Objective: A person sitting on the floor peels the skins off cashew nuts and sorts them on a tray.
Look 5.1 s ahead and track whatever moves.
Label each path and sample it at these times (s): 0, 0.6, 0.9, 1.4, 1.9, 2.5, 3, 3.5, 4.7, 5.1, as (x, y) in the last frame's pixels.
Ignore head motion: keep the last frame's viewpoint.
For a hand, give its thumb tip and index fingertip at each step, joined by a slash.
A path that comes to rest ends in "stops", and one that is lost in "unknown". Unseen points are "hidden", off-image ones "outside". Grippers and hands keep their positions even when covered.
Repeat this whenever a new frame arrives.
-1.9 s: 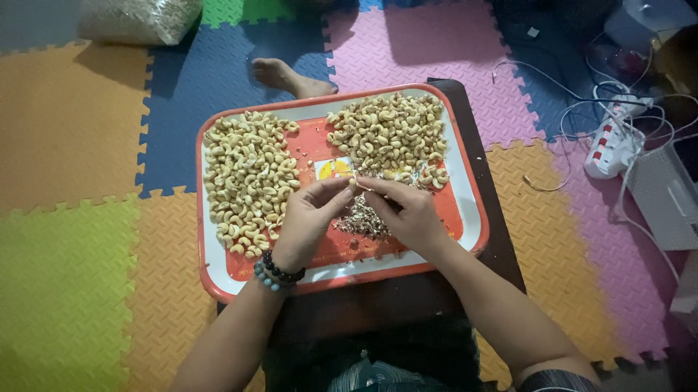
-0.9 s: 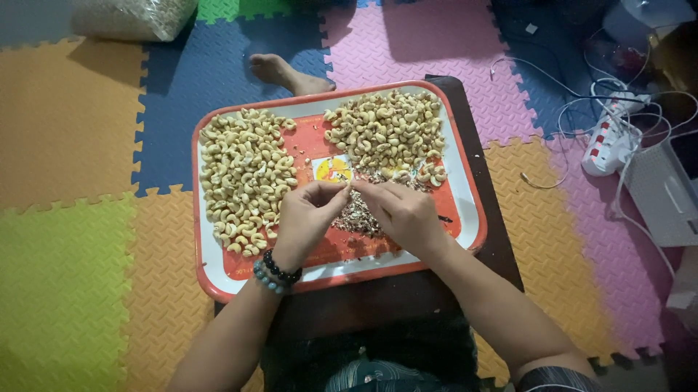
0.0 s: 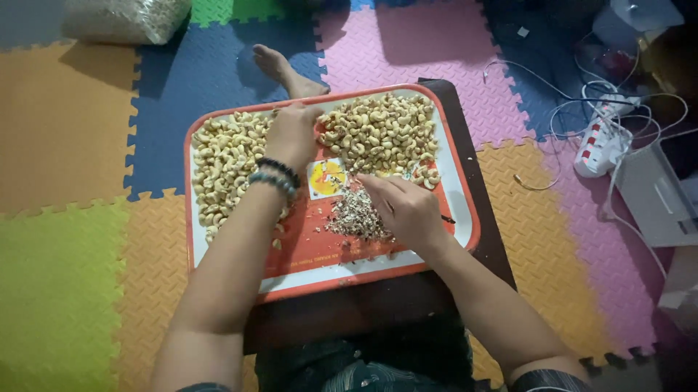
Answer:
small black-handled peeling knife: (447, 219) (396, 189) (389, 193) (378, 199) (379, 201) (380, 201) (391, 197) (395, 194) (382, 204) (379, 203)
cashew nut: hidden (328, 126) (344, 174) (346, 187) (347, 191) (347, 189) (349, 188) hidden hidden hidden
left hand: (318, 131)/(323, 115) (324, 131)/(324, 121) (336, 175)/(346, 162) (340, 185)/(346, 173) (339, 191)/(349, 181) (341, 192)/(349, 179) (340, 191)/(351, 182) (299, 139)/(309, 129) (341, 197)/(343, 177) (334, 189)/(342, 174)
right hand: (371, 187)/(359, 175) (376, 179)/(366, 160) (367, 189)/(356, 174) (360, 192)/(349, 175) (362, 192)/(350, 177) (361, 194)/(350, 179) (370, 185)/(360, 172) (376, 179)/(366, 168) (359, 194)/(346, 176) (359, 194)/(347, 183)

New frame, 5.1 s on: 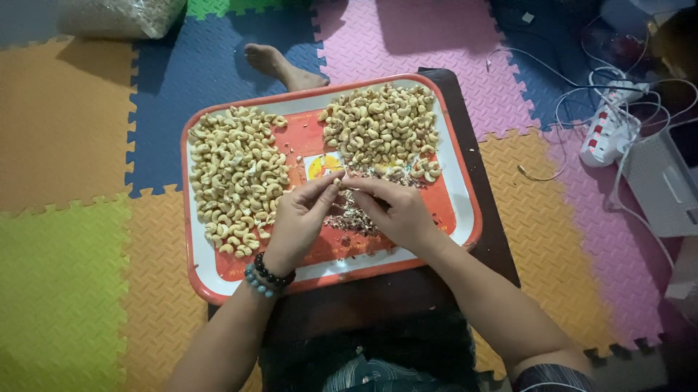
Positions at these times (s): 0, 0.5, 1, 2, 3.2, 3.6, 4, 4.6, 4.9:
small black-handled peeling knife: (378, 201) (379, 205) (378, 204) (391, 197) (443, 221) (378, 204) (374, 209) (372, 207) (431, 219)
cashew nut: hidden hidden hidden hidden (335, 126) (335, 187) stops
left hand: (333, 188)/(341, 172) (334, 188)/(343, 176) (333, 187)/(341, 177) (319, 183)/(320, 170) (331, 135)/(334, 122) (335, 189)/(334, 181) (335, 194)/(333, 186) stops
right hand: (358, 192)/(346, 182) (359, 196)/(347, 190) (356, 195)/(346, 188) (368, 185)/(357, 170) (364, 184)/(350, 171) (357, 196)/(347, 181) (352, 198)/(339, 187) stops

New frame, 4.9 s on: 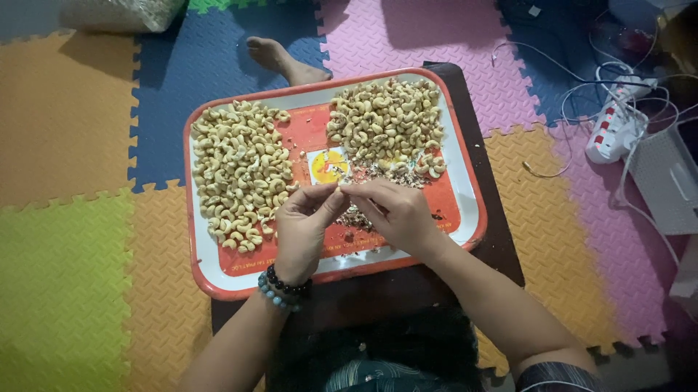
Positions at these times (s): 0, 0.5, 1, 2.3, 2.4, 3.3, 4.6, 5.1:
small black-handled peeling knife: (436, 217) (379, 203) (380, 201) (380, 202) (385, 200) (462, 199) (379, 205) (384, 200)
cashew nut: hidden hidden hidden hidden hidden (378, 167) (342, 185) (346, 186)
right hand: (354, 194)/(343, 188) (354, 197)/(346, 184) (357, 196)/(348, 180) (352, 197)/(343, 187) (359, 192)/(348, 181) (384, 177)/(388, 167) (355, 193)/(346, 181) (361, 188)/(350, 175)

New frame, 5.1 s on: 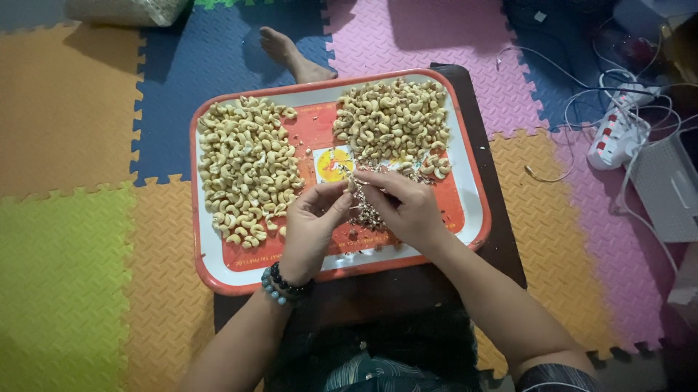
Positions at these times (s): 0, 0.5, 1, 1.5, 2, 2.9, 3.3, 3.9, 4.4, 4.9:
small black-handled peeling knife: (389, 199) (384, 203) (383, 204) (382, 205) (383, 205) (391, 197) (393, 199) (476, 198) (391, 191) (381, 201)
cashew nut: hidden hidden hidden hidden hidden hidden hidden (397, 162) (356, 192) (344, 186)
left hand: (350, 196)/(346, 183) (340, 191)/(340, 175) (338, 191)/(340, 175) (339, 191)/(341, 178) (339, 191)/(340, 178) (341, 192)/(343, 178) (343, 191)/(345, 179) (309, 183)/(316, 164) (356, 201)/(354, 183) (344, 193)/(341, 179)
right hand: (366, 187)/(356, 174) (359, 198)/(350, 189) (359, 200)/(350, 185) (356, 197)/(349, 188) (356, 196)/(348, 188) (364, 190)/(355, 180) (368, 187)/(359, 182) (400, 172)/(390, 144) (360, 194)/(358, 160) (361, 195)/(349, 175)

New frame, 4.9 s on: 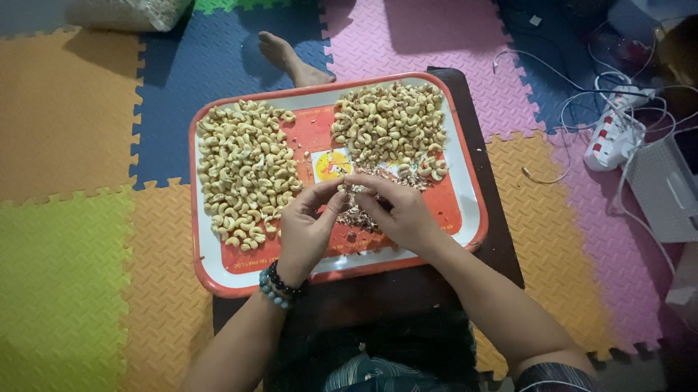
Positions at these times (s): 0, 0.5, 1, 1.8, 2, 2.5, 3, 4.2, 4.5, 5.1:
small black-handled peeling knife: (381, 201) (379, 202) (381, 205) (438, 224) (381, 204) (380, 208) (383, 203) (384, 206) (380, 206) (434, 221)
right hand: (360, 196)/(349, 177) (361, 191)/(349, 184) (361, 196)/(349, 190) (355, 205)/(345, 197) (359, 199)/(348, 191) (357, 203)/(347, 194) (359, 198)/(349, 184) (364, 189)/(349, 176) (357, 199)/(346, 184) (356, 200)/(345, 191)

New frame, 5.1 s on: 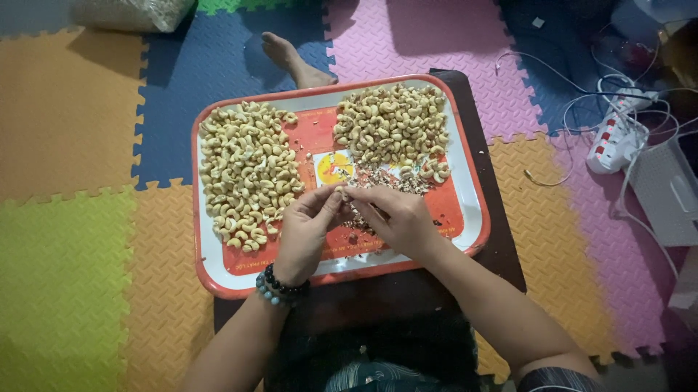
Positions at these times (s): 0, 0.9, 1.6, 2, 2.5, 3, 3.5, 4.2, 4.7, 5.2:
small black-handled peeling knife: (436, 222) (436, 221) (441, 217) (442, 216) (441, 217) (438, 219) (386, 207) (386, 201) (384, 205) (437, 220)

